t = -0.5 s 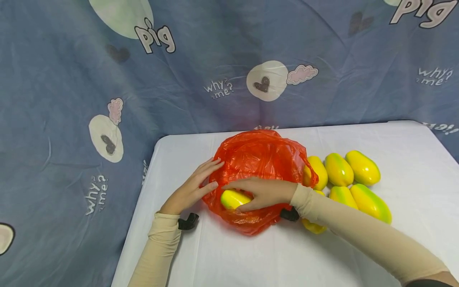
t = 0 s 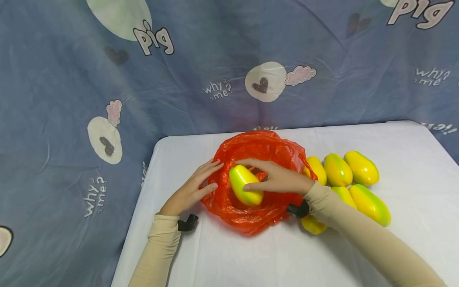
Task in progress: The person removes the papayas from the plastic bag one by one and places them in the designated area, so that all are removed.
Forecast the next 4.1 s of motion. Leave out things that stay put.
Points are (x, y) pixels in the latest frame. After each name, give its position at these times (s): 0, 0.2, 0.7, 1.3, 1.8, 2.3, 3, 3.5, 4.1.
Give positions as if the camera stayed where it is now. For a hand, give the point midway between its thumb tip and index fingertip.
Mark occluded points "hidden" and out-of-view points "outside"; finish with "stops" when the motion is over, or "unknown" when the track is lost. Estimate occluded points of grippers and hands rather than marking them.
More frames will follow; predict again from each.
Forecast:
yellow-green papaya: (246, 186) (251, 180) (272, 171) (309, 167) (338, 168) (373, 173) (402, 189) (397, 203) (394, 202)
right hand: (233, 176) (239, 170) (263, 159) (303, 155) (334, 156) (369, 162) (394, 177) (387, 190) (384, 187)

